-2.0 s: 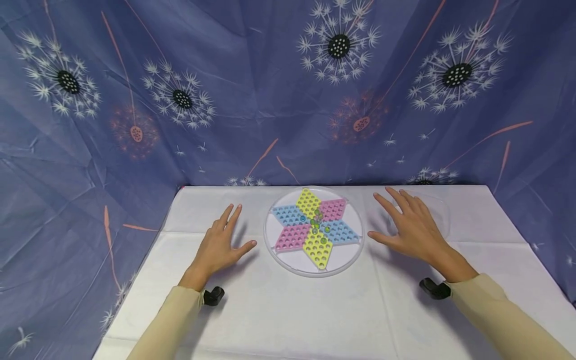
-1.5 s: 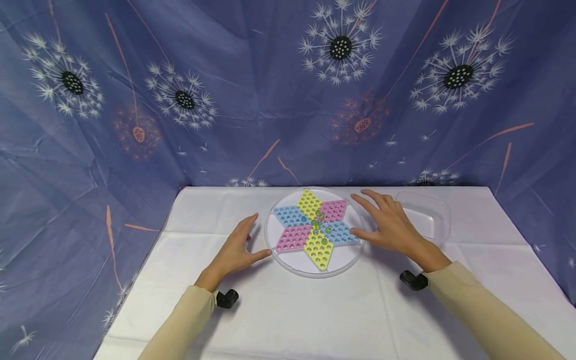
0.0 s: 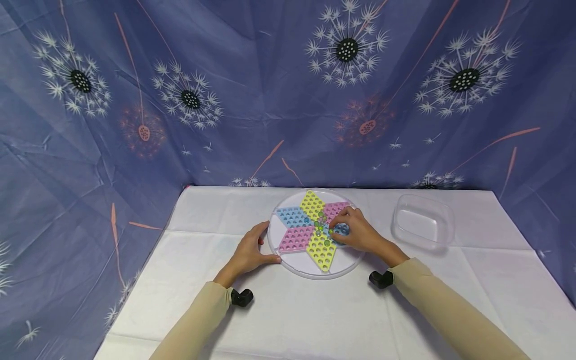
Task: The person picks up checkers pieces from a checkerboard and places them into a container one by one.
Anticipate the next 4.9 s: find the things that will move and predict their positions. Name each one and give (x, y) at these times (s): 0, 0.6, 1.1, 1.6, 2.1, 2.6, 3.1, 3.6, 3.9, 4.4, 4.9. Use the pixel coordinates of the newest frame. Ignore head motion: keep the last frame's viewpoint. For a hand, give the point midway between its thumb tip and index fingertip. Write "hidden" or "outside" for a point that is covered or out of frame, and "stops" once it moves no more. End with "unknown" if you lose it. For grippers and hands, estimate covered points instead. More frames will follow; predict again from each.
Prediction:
yellow-green glass marble: (330, 231) (331, 231) (332, 229) (332, 217) (331, 211) (339, 209) (373, 202) (408, 205) (415, 206) (412, 208) (406, 212)
right hand: (336, 234) (336, 235) (337, 233) (337, 220) (336, 214) (344, 212) (377, 205) (413, 206) (422, 208) (417, 208) (410, 214)

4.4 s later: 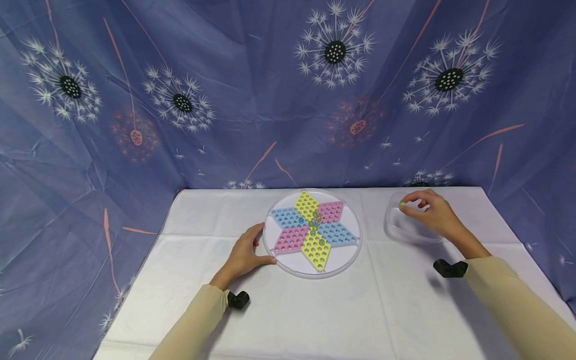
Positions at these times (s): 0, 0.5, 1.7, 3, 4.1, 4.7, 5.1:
yellow-green glass marble: (402, 205) (397, 210) (391, 218) stops
right hand: (407, 205) (401, 211) (402, 209) (372, 203) (336, 219) (327, 235) (327, 241)

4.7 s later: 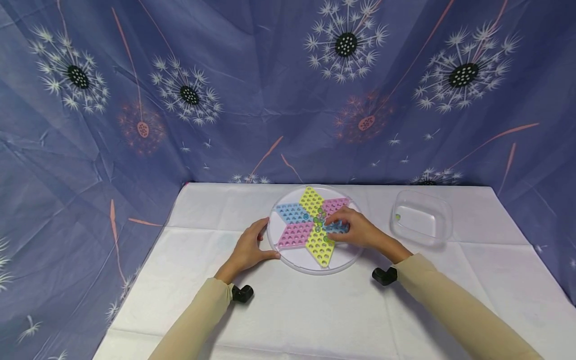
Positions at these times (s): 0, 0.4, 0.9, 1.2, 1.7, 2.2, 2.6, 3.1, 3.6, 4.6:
green glass marble: (326, 239) (326, 239) (326, 238) (326, 237) (327, 237) (327, 226) (326, 213) (327, 209) (342, 206) (410, 202)
right hand: (332, 232) (332, 239) (332, 241) (332, 241) (332, 240) (334, 228) (333, 215) (334, 212) (347, 208) (417, 203)

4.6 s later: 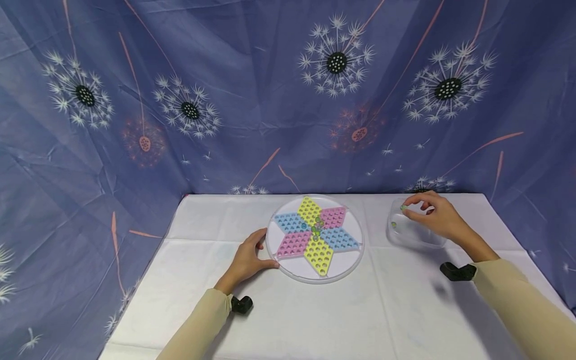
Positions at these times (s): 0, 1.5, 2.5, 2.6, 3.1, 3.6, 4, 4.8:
green glass marble: (403, 208) (400, 219) (394, 221) stops
right hand: (409, 209) (407, 221) (403, 213) (401, 211) (388, 204) (365, 200) (349, 199) (330, 204)

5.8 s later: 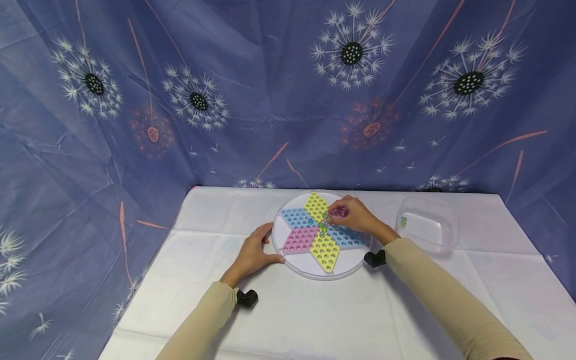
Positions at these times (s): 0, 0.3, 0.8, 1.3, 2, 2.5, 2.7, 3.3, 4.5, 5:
green glass marble: (327, 221) (327, 220) (328, 219) (328, 219) (329, 208) (327, 206) (327, 205) (353, 200) (413, 207) (417, 213)
right hand: (334, 218) (335, 221) (335, 221) (335, 221) (335, 211) (333, 208) (334, 207) (359, 202) (420, 207) (422, 214)

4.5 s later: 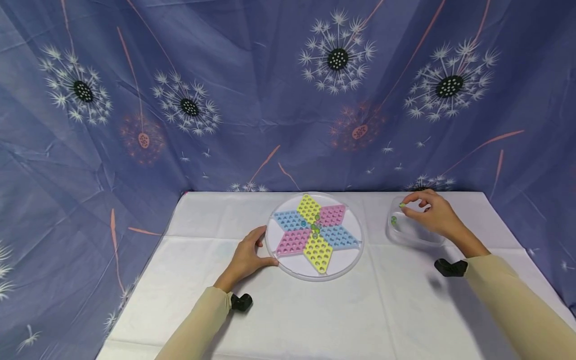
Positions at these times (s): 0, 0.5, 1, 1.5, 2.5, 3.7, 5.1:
right hand: (408, 206) (411, 213) (410, 216) (410, 217) (406, 210) (362, 196) (322, 203)

